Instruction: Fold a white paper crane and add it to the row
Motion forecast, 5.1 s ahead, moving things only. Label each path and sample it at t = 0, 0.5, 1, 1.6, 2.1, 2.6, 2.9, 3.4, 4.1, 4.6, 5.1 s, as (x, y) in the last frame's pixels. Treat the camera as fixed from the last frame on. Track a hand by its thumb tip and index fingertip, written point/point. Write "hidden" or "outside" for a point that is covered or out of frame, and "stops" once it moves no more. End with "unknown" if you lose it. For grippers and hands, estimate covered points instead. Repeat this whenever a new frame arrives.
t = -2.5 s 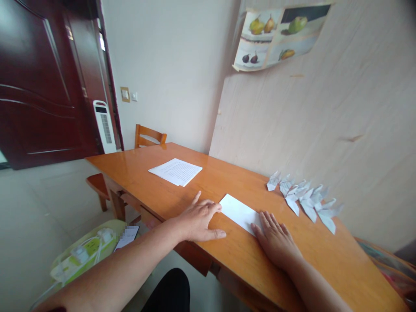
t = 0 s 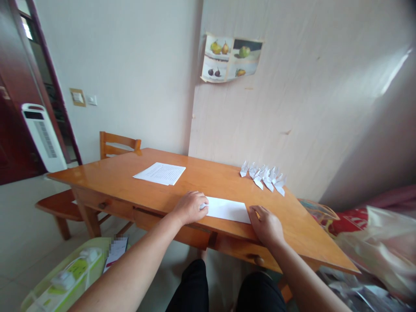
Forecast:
white sheet of paper being folded: (225, 209) (225, 214) (225, 212) (220, 221) (220, 226) (214, 224) (216, 229) (222, 238) (226, 239) (224, 232) (230, 212)
left hand: (205, 208)/(208, 207) (213, 231)/(217, 221) (208, 215)/(211, 218) (217, 214)/(216, 220) (216, 216)/(210, 227) (198, 211)/(195, 221) (204, 215)/(202, 224) (211, 224)/(210, 233) (215, 230)/(215, 237) (191, 217)/(194, 225) (212, 199)/(209, 189)
right hand: (252, 211)/(249, 212) (251, 210)/(247, 213) (254, 209)/(250, 205) (228, 218)/(223, 219) (228, 220)/(224, 223) (255, 217)/(251, 218) (251, 218)/(246, 207) (235, 230)/(231, 232) (239, 233)/(238, 244) (250, 230)/(247, 237) (255, 220)/(247, 216)

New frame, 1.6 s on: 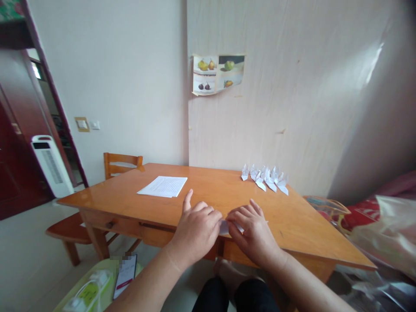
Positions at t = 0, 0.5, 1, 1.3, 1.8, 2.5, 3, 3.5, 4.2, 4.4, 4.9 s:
white sheet of paper being folded: (224, 228) (223, 233) (218, 231) (220, 237) (226, 244) (231, 245) (229, 239) (232, 217) (240, 218) (241, 213) (252, 210)
left hand: (220, 221)/(220, 227) (218, 223)/(214, 235) (201, 220)/(198, 230) (207, 224)/(206, 233) (214, 232)/(214, 241) (219, 237)/(220, 244) (195, 227)/(198, 234) (213, 207)/(210, 197) (216, 207)/(218, 202) (219, 200)/(221, 195) (232, 187)/(231, 184)
right hand: (231, 223)/(227, 225) (231, 226)/(227, 230) (258, 220)/(254, 221) (253, 221)/(248, 211) (238, 236)/(235, 238) (243, 238)/(244, 250) (254, 233)/(252, 241) (257, 223)/(250, 220) (260, 231)/(256, 227) (262, 218)/(259, 213) (247, 191)/(245, 195)

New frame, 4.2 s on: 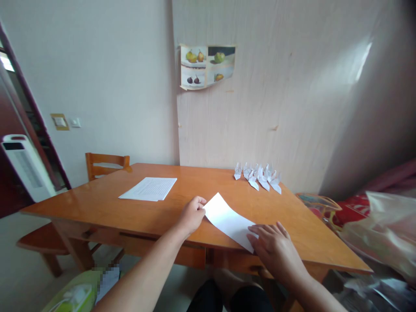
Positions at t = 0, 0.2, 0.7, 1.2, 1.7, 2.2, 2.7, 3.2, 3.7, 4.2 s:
white sheet of paper being folded: (231, 223) (232, 217) (244, 213) (235, 207) (237, 209) (239, 211) (237, 213) (229, 220) (230, 221) (227, 219)
left hand: (205, 211)/(207, 205) (209, 203)/(211, 197) (223, 188)/(222, 185) (217, 185)/(215, 188) (218, 185)/(215, 178) (221, 180)/(220, 182) (217, 184)/(214, 188) (208, 201)/(212, 192) (215, 205)/(228, 207) (217, 206)/(229, 207)
right hand: (252, 237)/(248, 232) (255, 222)/(251, 215) (239, 193)/(237, 196) (236, 189)/(234, 193) (236, 190)/(237, 197) (236, 189)/(237, 197) (239, 194)/(240, 200) (242, 201)/(241, 194) (243, 205)/(235, 201) (247, 244)/(231, 209)

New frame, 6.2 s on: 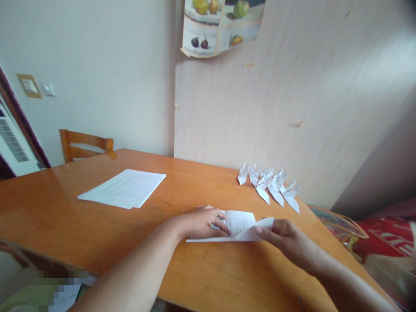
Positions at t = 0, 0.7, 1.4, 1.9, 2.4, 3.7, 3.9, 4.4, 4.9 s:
white sheet of paper being folded: (235, 228) (233, 218) (237, 220) (237, 204) (231, 207) (246, 239) (248, 238) (242, 233) (241, 234)
left hand: (229, 240)/(232, 238) (221, 200)/(223, 195) (236, 246)/(240, 216) (226, 211)/(231, 203) (223, 193)/(222, 197) (240, 265)/(249, 239) (244, 265)/(254, 237) (238, 230)/(235, 210) (220, 217)/(219, 201)
right hand: (255, 228)/(250, 239) (246, 214)/(245, 212) (254, 210)/(258, 198) (272, 200)/(270, 193) unknown

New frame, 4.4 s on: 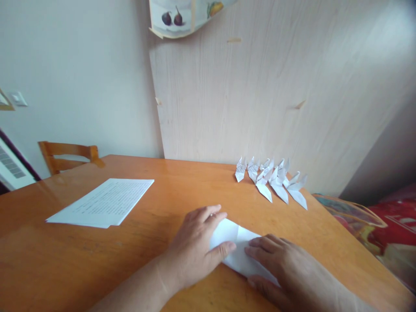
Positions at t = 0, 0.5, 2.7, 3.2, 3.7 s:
left hand: (233, 247)/(229, 218) (212, 229)/(211, 209) (240, 273)/(244, 253) (240, 272)/(243, 253) (241, 283)/(245, 254)

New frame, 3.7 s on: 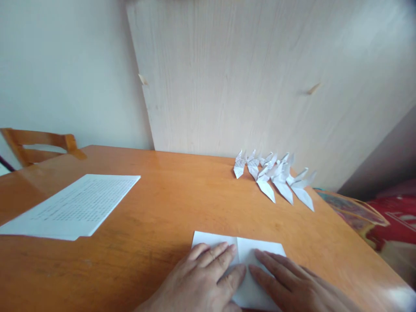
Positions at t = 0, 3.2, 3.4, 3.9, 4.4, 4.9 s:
left hand: (240, 311)/(245, 269) outside/(247, 272) outside/(250, 276) (239, 291)/(251, 274) (240, 292)/(250, 272) (236, 296)/(248, 273)

